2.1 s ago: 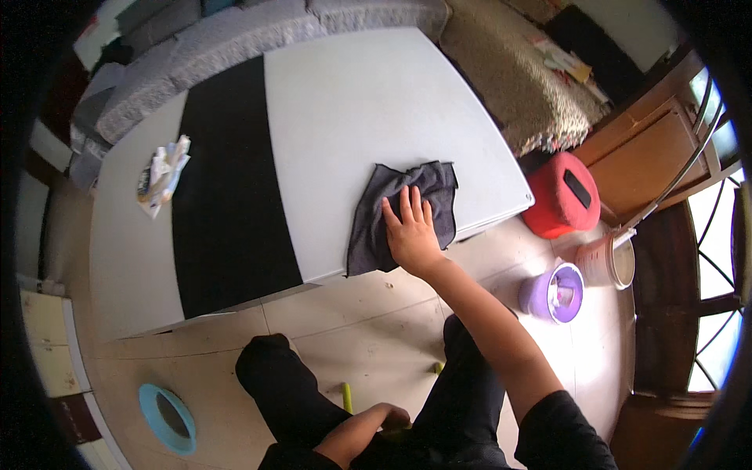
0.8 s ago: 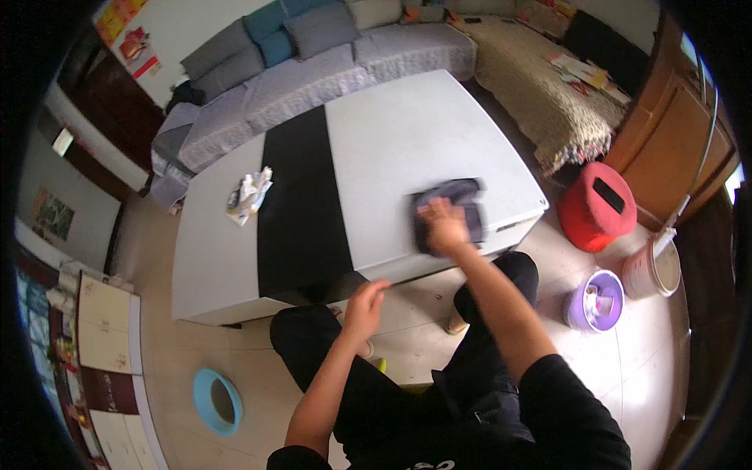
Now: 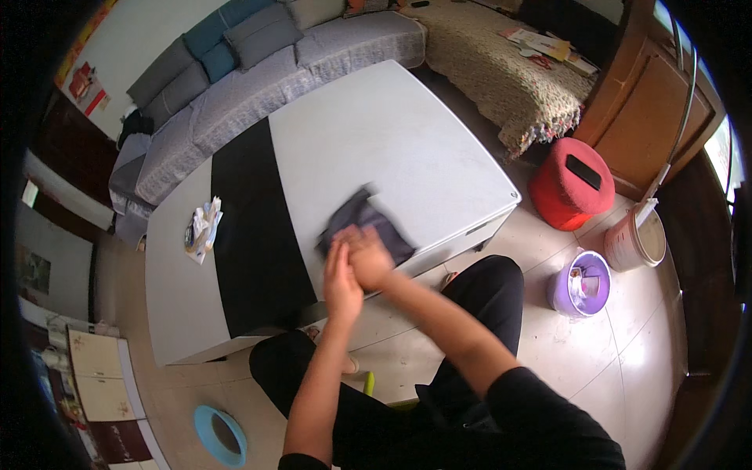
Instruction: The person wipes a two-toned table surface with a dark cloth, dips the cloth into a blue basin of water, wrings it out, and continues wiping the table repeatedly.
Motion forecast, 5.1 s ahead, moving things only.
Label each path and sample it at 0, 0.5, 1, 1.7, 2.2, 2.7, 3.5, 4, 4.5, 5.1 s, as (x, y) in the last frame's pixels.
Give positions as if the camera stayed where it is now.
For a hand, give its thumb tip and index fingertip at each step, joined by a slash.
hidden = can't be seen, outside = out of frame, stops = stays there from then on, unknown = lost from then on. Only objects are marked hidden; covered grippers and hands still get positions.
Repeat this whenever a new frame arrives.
dark grey cloth: (365, 228) (456, 187) (431, 215) (429, 211) (438, 191) (421, 190) (391, 232) (446, 218) (397, 243) (447, 225)
left hand: (349, 270)/(345, 247) (353, 288)/(354, 266) (399, 276)/(397, 249) (399, 265)/(397, 236) (453, 238)/(454, 217) (403, 226)/(396, 213) (351, 247)/(358, 224) (447, 231)/(445, 210) (383, 241)/(387, 229) (438, 234)/(444, 226)
right hand: (350, 265)/(342, 241) (457, 195)/(454, 175) (443, 218)/(437, 200) (441, 217)/(433, 199) (466, 209)/(461, 188) (422, 211)/(407, 194) (412, 238)/(406, 216) (473, 213)/(464, 203) (420, 244)/(412, 235) (469, 236)/(461, 223)

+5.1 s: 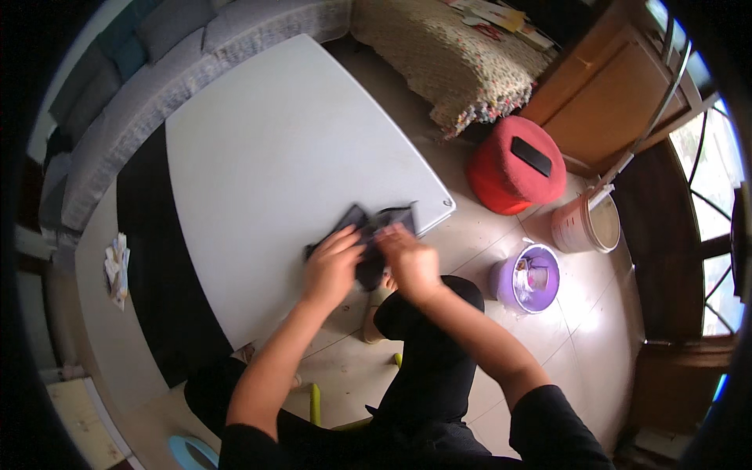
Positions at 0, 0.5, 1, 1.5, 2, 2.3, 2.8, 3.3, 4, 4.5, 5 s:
dark grey cloth: (368, 241) (391, 216) (395, 208) (384, 211) (395, 210) (384, 206) (385, 201) (385, 201) (379, 210) (382, 217) (370, 219)
left hand: (357, 254)/(363, 244) (389, 226)/(399, 210) (405, 235)/(406, 201) (385, 264)/(389, 231) (386, 251)/(389, 230) (410, 239)/(414, 206) (421, 229)/(425, 202) (418, 223)/(420, 201) (429, 211)/(419, 199) (434, 207)/(425, 201) (420, 214)/(412, 208)
right hand: (396, 251)/(385, 235) (415, 232)/(408, 216) (434, 203)/(440, 187) (421, 207)/(422, 186) (432, 214)/(441, 182) (411, 201)/(435, 178) (425, 194)/(439, 194) (422, 195)/(440, 186) (431, 229)/(438, 192) (446, 259)/(444, 239) (424, 260)/(429, 229)

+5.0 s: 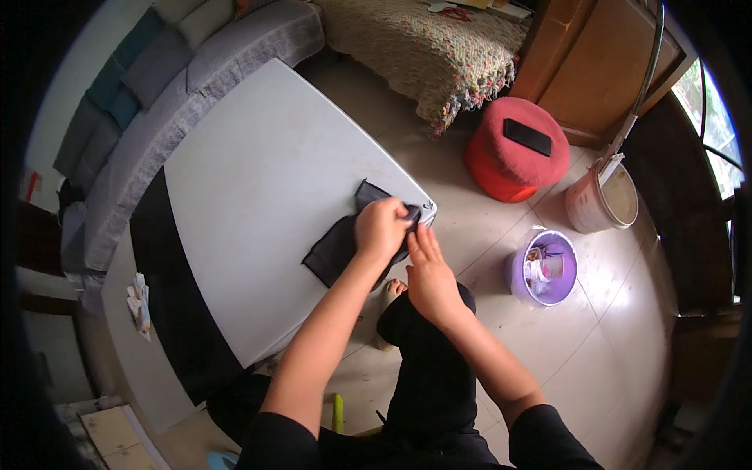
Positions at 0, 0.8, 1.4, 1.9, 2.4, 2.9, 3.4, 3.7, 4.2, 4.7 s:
dark grey cloth: (357, 233) (376, 229) (370, 232) (380, 228) (366, 235) (363, 233) (366, 237) (373, 213) (375, 214) (372, 225)
left hand: (408, 220)/(399, 215) (389, 232)/(380, 227) (382, 239)/(376, 234) (405, 231)/(400, 224) (385, 240)/(380, 234) (381, 231)/(372, 226) (384, 237)/(374, 231) (380, 181)/(371, 173) (382, 193)/(389, 175) (367, 218)/(374, 198)
right hand: (415, 268)/(416, 235) (390, 281)/(388, 247) (388, 290)/(377, 254) (397, 287)/(396, 248) (381, 296)/(380, 260) (388, 288)/(374, 252) (395, 286)/(380, 253) (403, 219)/(381, 193) (402, 225)/(380, 205) (394, 245)/(378, 223)

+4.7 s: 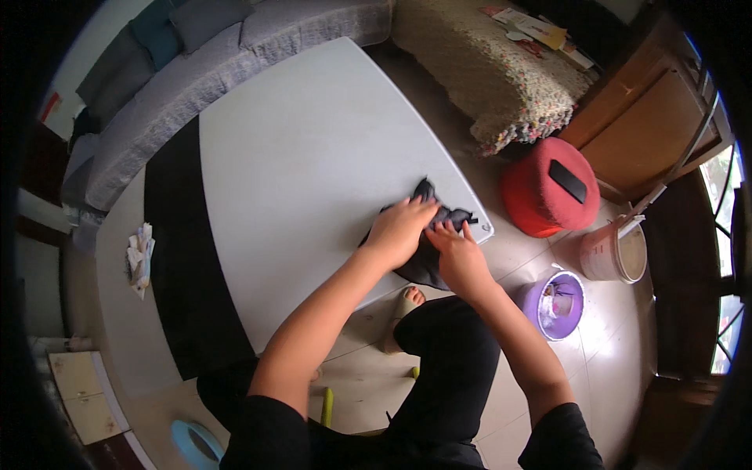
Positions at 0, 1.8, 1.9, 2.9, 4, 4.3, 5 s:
dark grey cloth: (421, 233) (426, 212) (424, 204) (385, 204) (409, 184) (416, 232) (383, 202)
left hand: (418, 225)/(428, 205) (437, 190)/(450, 171) (437, 183)/(449, 165) (332, 381)/(343, 376) (334, 371)/(340, 361) (341, 387)/(346, 377) (345, 394)/(351, 383)
right hand: (439, 257)/(426, 232) (439, 221)/(440, 193) (439, 212)/(439, 186) (383, 221)/(413, 205) (413, 188)/(430, 175) (420, 240)/(437, 215) (363, 196)/(389, 163)

